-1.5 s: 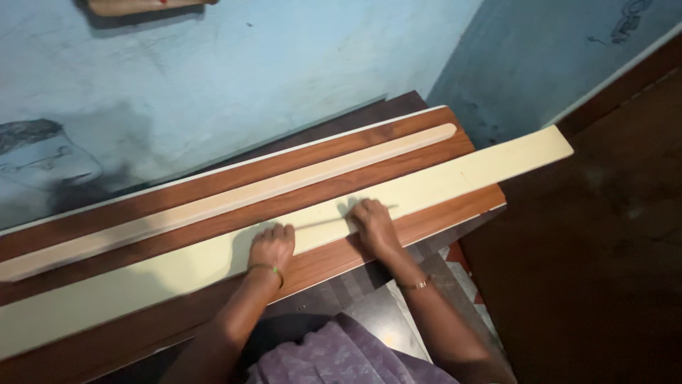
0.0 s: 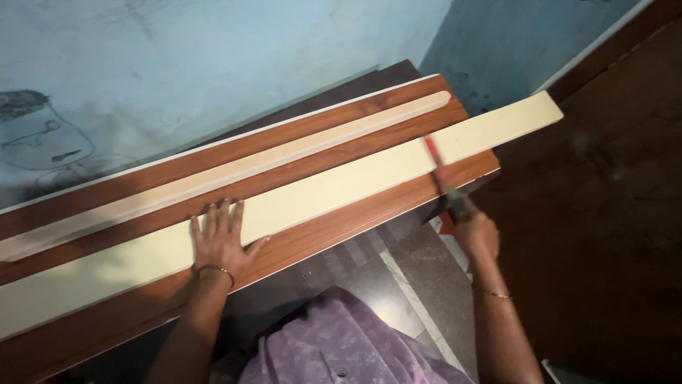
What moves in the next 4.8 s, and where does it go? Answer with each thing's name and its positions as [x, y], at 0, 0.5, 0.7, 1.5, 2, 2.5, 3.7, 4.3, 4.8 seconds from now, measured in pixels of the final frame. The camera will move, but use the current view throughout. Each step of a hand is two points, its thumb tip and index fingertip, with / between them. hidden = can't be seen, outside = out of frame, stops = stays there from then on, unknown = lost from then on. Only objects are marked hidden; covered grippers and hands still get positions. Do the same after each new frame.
red and green hacksaw blade: [445, 179] [388, 191] [397, 194] [306, 215] [316, 201] [309, 209] [171, 244] [122, 274] [92, 289]
left hand: [268, 237]/[238, 198] [265, 241]/[236, 203] [229, 250]/[191, 218] [125, 299]/[86, 272] [89, 306]/[45, 285] [82, 307]/[37, 287] [78, 310]/[36, 288] [51, 321]/outside [43, 320]/outside
right hand: [459, 218]/[461, 197] [402, 225]/[403, 203] [403, 240]/[407, 208] [322, 253]/[322, 236] [325, 242]/[324, 218] [315, 242]/[322, 217] [217, 281]/[207, 258] [181, 294]/[159, 272] [155, 306]/[123, 290]

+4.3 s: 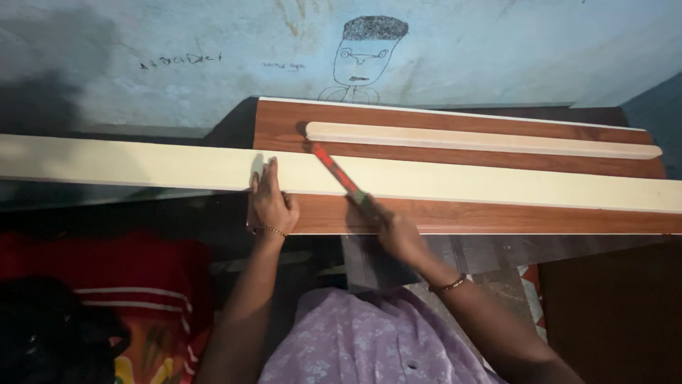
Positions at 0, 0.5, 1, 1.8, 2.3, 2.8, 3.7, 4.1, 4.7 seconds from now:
red and green hacksaw blade: [347, 183] [329, 183] [492, 199] [499, 209] [597, 222] [624, 220] outside [631, 230] [561, 231]
left hand: [286, 191]/[271, 157] [282, 187]/[265, 154] [274, 187]/[275, 163] [362, 174]/[343, 149] [435, 197]/[423, 165] [435, 196]/[422, 166] [420, 201]/[410, 168] [438, 196]/[428, 169] [511, 201]/[547, 197]
right hand: [382, 221]/[372, 196] [363, 220]/[347, 196] [497, 239]/[499, 219] [500, 255]/[505, 225] [591, 267]/[606, 244] [626, 242]/[626, 240] outside [634, 264]/[639, 247] [561, 271]/[564, 250]

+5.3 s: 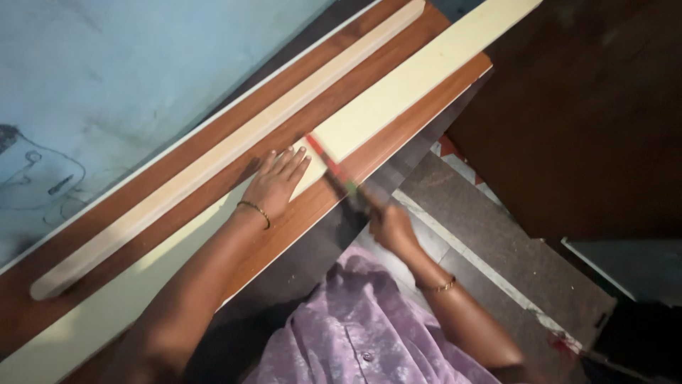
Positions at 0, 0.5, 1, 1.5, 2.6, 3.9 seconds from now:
red and green hacksaw blade: [339, 174] [302, 201] [281, 209] [269, 234] [268, 228] [316, 183]
long cream plank: [170, 261] [170, 261] [170, 261] [170, 261] [170, 261] [188, 255]
left hand: [287, 182]/[308, 155] [281, 217]/[278, 180] [271, 228]/[261, 189] [266, 229]/[256, 192] [223, 219]/[231, 213] [247, 256]/[197, 209]
right hand: [369, 218]/[353, 188] [338, 234]/[326, 209] [322, 238]/[307, 215] [308, 258]/[293, 235] [310, 250]/[300, 232] [344, 227]/[343, 214]

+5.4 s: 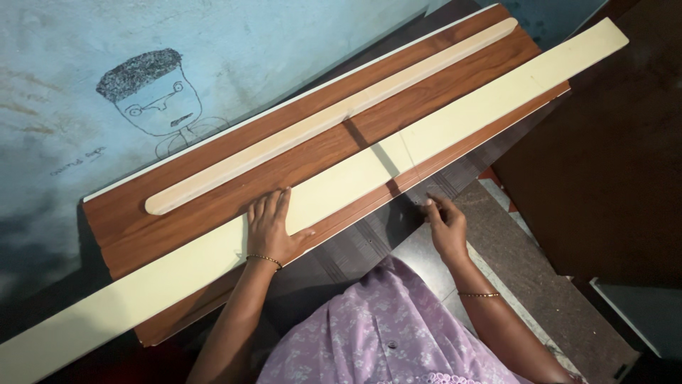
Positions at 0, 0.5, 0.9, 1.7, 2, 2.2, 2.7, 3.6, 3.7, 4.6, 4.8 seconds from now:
red and green hacksaw blade: [413, 169] [401, 171] [402, 173] [403, 173] [405, 173] [406, 173] [411, 172] [425, 165] [431, 165] [467, 173] [487, 157]
left hand: [312, 231]/[286, 188] [311, 232]/[285, 187] [311, 232]/[286, 188] [311, 223]/[281, 181] [292, 193]/[261, 170] [288, 187]/[256, 165] [287, 178]/[252, 154] [278, 185]/[245, 162] [273, 186]/[243, 166] [366, 173]/[351, 142] [382, 169]/[366, 136]
right hand: [430, 200]/[426, 196] [418, 210]/[423, 199] [419, 212]/[424, 203] [421, 213]/[426, 204] [424, 215]/[429, 205] [425, 214]/[431, 204] [429, 212]/[434, 202] [443, 206]/[448, 196] [447, 207]/[451, 196] [473, 211]/[480, 201] [491, 193]/[499, 183]

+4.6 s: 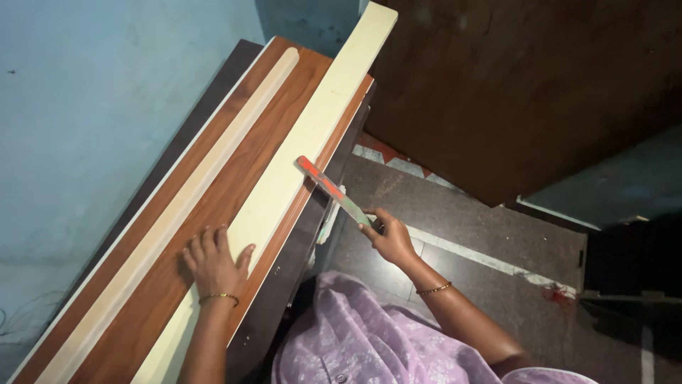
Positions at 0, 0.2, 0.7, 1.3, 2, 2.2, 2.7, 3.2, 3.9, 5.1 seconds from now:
red and green hacksaw blade: [338, 194] [348, 170] [360, 108] [359, 104] [353, 116] [340, 132] [312, 169] [275, 265] [269, 297] [287, 253]
long cream plank: [177, 347] [177, 347] [177, 347] [177, 347] [177, 347] [177, 347] [177, 347] [177, 347] outside outside
left hand: [251, 246]/[221, 227] [263, 234]/[232, 212] [266, 232]/[238, 212] [265, 233]/[237, 215] [263, 233]/[235, 216] [262, 233]/[235, 216] [256, 228]/[232, 209] [241, 249]/[242, 222] [226, 296]/[237, 265] [238, 349]/[187, 324]
right hand: [360, 226]/[364, 211] [368, 199]/[371, 185] [382, 139]/[379, 118] [380, 134]/[372, 112] [376, 143]/[368, 124] [376, 165]/[362, 140] [339, 198]/[330, 176] [309, 277]/[293, 255] [299, 319]/[285, 292] [315, 288]/[310, 259]

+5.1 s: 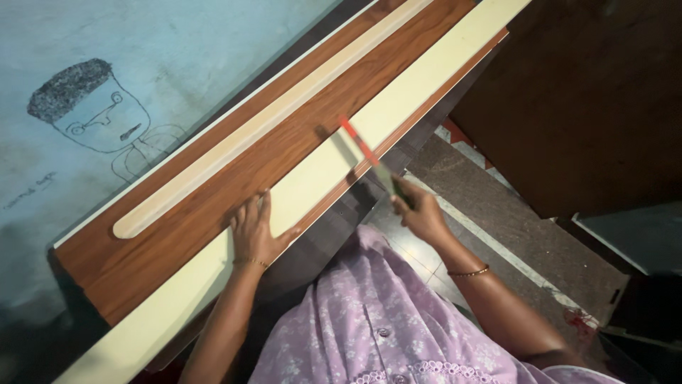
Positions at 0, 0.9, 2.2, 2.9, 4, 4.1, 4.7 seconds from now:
red and green hacksaw blade: [374, 161] [352, 169] [285, 220] [348, 164] [428, 131] [440, 117] [438, 101]
long cream plank: [245, 241] [245, 229] [250, 221] [242, 208] stops
left hand: [298, 230]/[265, 190] [277, 228]/[224, 200] [268, 228]/[215, 201] [266, 226]/[219, 202] [329, 172]/[293, 141] [338, 162]/[303, 131] [350, 144]/[315, 112]
right hand: [390, 202]/[392, 176] [383, 200]/[371, 172] [329, 238]/[311, 217] [373, 213]/[368, 173] [447, 177]/[443, 159] [456, 158]/[456, 139] [457, 138]/[455, 123]

